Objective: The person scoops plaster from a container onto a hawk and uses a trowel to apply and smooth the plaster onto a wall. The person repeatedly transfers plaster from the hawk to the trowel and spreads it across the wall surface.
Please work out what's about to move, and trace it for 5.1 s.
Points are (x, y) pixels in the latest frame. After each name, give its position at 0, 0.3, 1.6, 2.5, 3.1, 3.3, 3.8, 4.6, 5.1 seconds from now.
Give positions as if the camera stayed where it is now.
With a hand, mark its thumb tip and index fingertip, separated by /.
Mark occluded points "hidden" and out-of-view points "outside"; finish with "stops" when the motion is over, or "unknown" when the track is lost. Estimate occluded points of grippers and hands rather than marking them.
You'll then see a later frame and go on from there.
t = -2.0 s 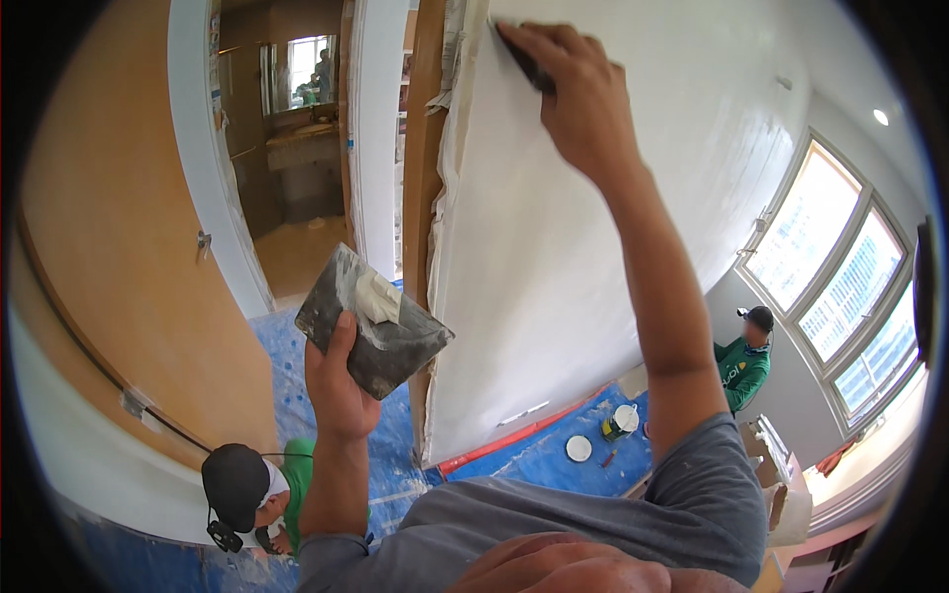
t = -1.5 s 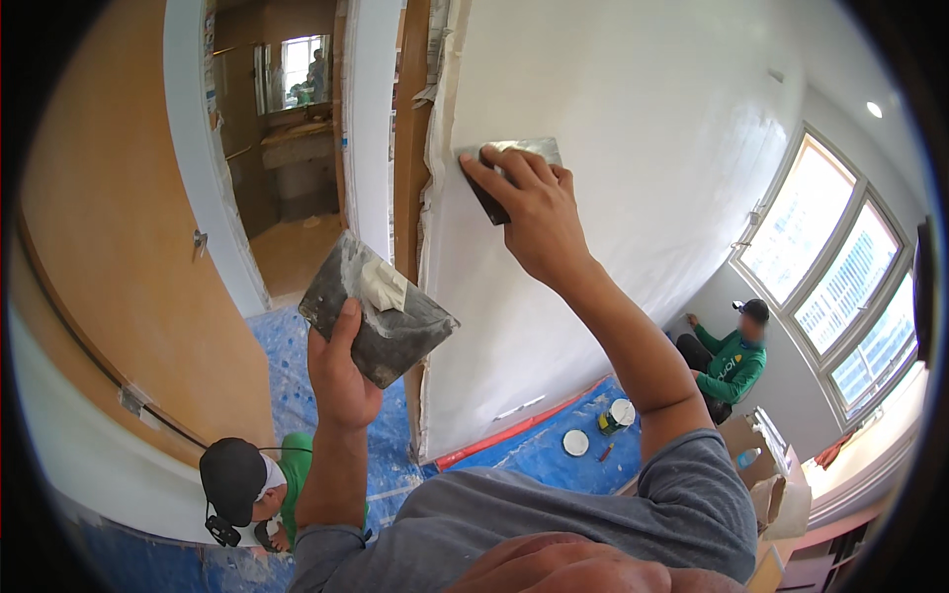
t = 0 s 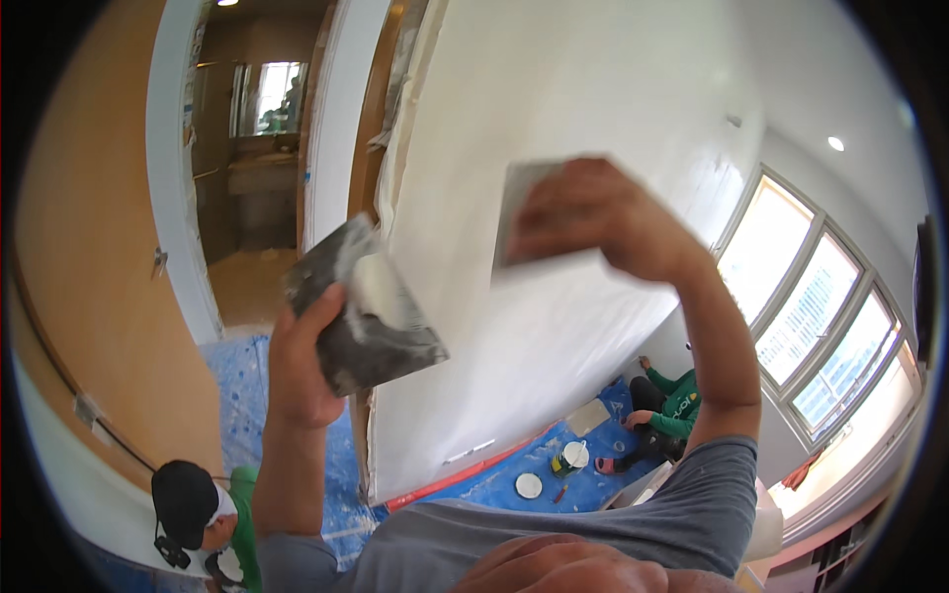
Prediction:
metal hawk plate with plaster: (365, 308) (343, 350) (334, 365) (353, 384) (388, 354) (406, 342) (455, 322) (427, 336) (430, 385)
flat metal trowel blade: (543, 216) hidden (501, 172) (500, 176) (499, 178) (491, 234) (516, 330) (635, 90) hidden
left hand: (341, 291)/(351, 266) (309, 340)/(319, 313) (302, 354)/(320, 332) (320, 388)/(334, 359) (358, 349)/(372, 328) (378, 329)/(392, 313) (421, 306)/(444, 298) (404, 317)/(413, 298) (409, 369)/(417, 351)
right hand: (575, 222)/(526, 228) outside (520, 212)/(474, 153) outside (522, 197)/(474, 159) (515, 253)/(469, 219) (518, 333)/(500, 302) (658, 125)/(624, 84) outside

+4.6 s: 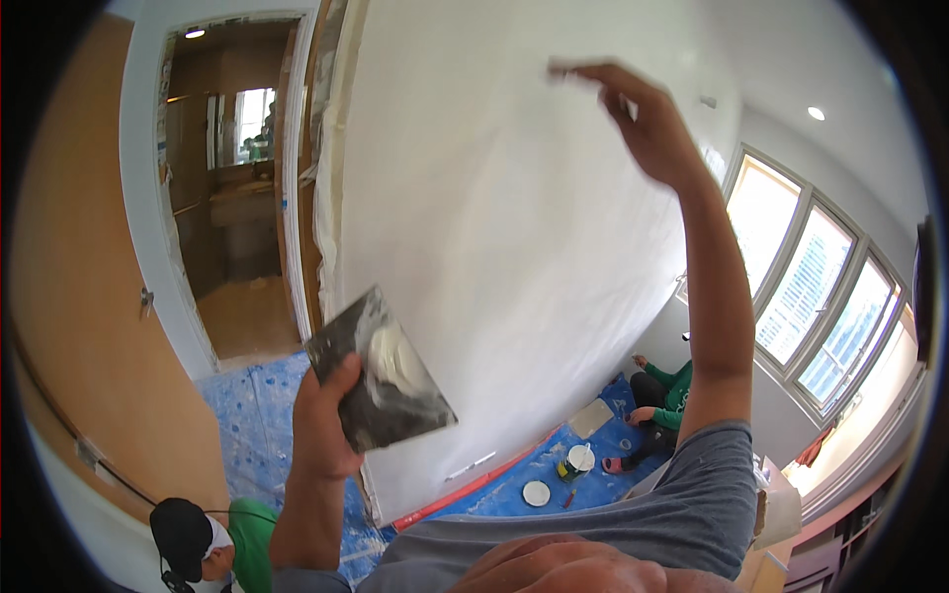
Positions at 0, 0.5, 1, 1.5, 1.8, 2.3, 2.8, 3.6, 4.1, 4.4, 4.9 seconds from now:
metal hawk plate with plaster: (380, 372) (394, 419) (391, 410) (396, 402) (395, 398) (403, 403) (385, 412) (385, 400) (398, 391) (414, 376) (412, 399)
flat metal trowel blade: (581, 76) hidden hidden hidden (528, 62) (500, 189) (587, 55) (544, 67) (504, 232) (495, 295) (478, 400)
left hand: (350, 356)/(363, 333) (370, 405)/(380, 383) (369, 396)/(376, 377) (379, 388)/(384, 364) (376, 388)/(382, 361) (385, 389)/(394, 367) (361, 404)/(371, 378) (358, 402)/(367, 376) (375, 389)/(381, 368) (390, 362)/(399, 347) (377, 382)/(394, 362)
right hand: (613, 111)/(566, 70) outside outside (573, 4)/outside (552, 75)/(514, 25) (518, 225)/(482, 168) (599, 71)/(573, 41) (571, 83)/(536, 48) (523, 261)/(490, 222) (511, 304)/(495, 273) (485, 396)/(466, 372)

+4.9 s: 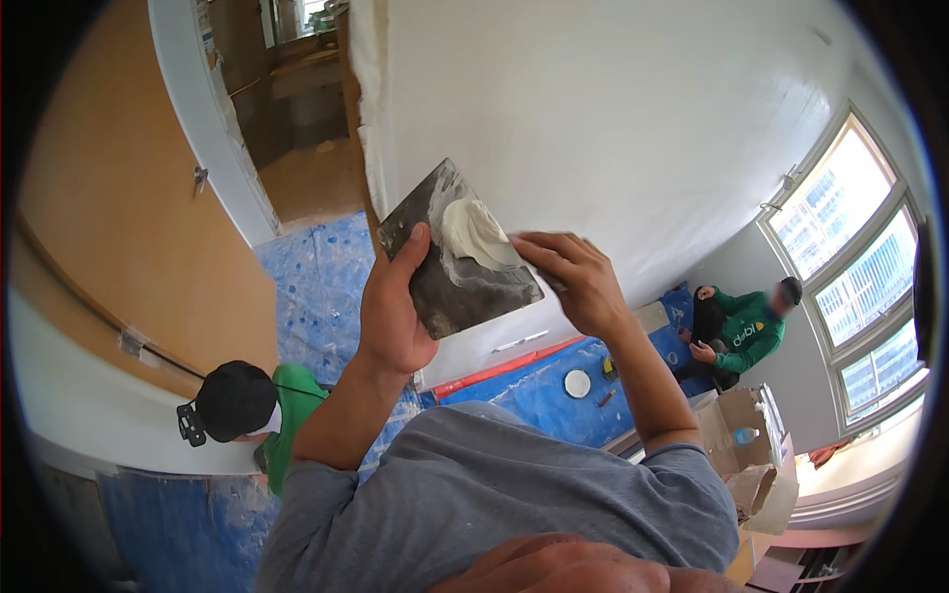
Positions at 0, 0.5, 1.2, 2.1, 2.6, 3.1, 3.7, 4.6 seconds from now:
metal hawk plate with plaster: (458, 252) (420, 320) (398, 361) (463, 407) (420, 388) (325, 367) (290, 330) (299, 352)
flat metal trowel blade: (537, 267) (458, 349) (484, 346) (583, 374) (600, 385) (427, 363) (477, 309) (455, 54)
left hand: (418, 228)/(444, 208) (419, 351)/(420, 314) (373, 352)/(391, 333) (435, 404)/(446, 368) (400, 371)/(411, 331) (312, 347)/(331, 323) (269, 318)/(277, 288) (279, 341)/(281, 317)
right hand: (546, 264)/(528, 230) (479, 336)/(449, 317) (482, 371)/(500, 333) (618, 375)/(584, 352) (615, 437)/(584, 352) (450, 441)/(398, 394) (503, 340)/(461, 290) (439, 58)/(437, 11)

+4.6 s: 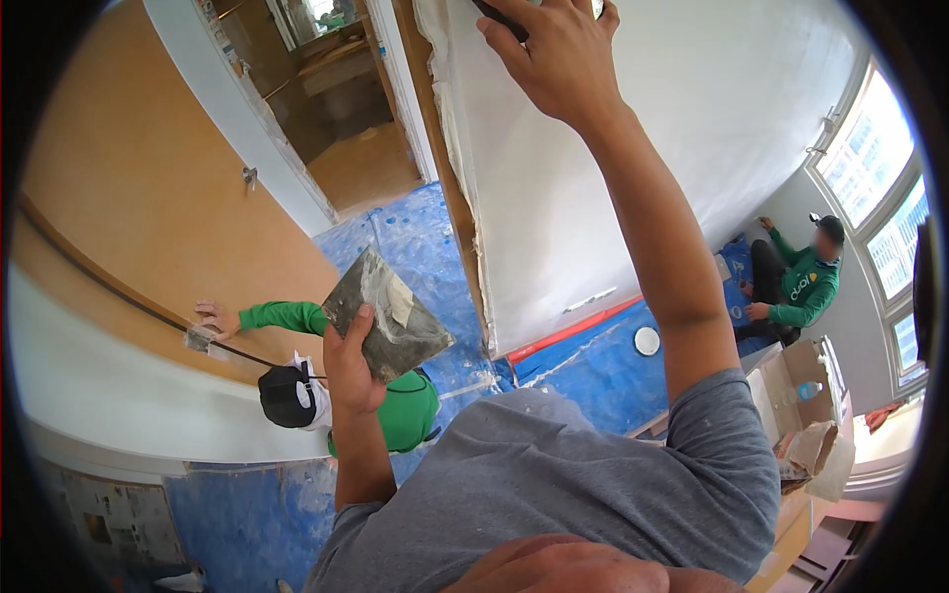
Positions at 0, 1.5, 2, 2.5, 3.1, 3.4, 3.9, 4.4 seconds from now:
metal hawk plate with plaster: (385, 316) (404, 294) (407, 301) (431, 304) (440, 306) (492, 337) (452, 316) (436, 338)
flat metal trowel blade: (507, 15) (519, 122) (512, 184) (508, 217) (533, 311) (542, 361) (571, 278) (514, 27)
left hand: (365, 307)/(363, 285) (386, 281)/(387, 265) (391, 288)/(394, 273) (415, 295)/(423, 280) (423, 288)/(444, 277) (480, 304)/(505, 298) (434, 299)/(462, 286) (416, 322)/(438, 314)
right hand: (493, 19)/outside (488, 157)/(471, 124) (486, 216)/(474, 190) (488, 247)/(478, 222) (578, 287)/(529, 296) (567, 304)/(515, 332) (617, 262)/(563, 254) (495, 32)/outside

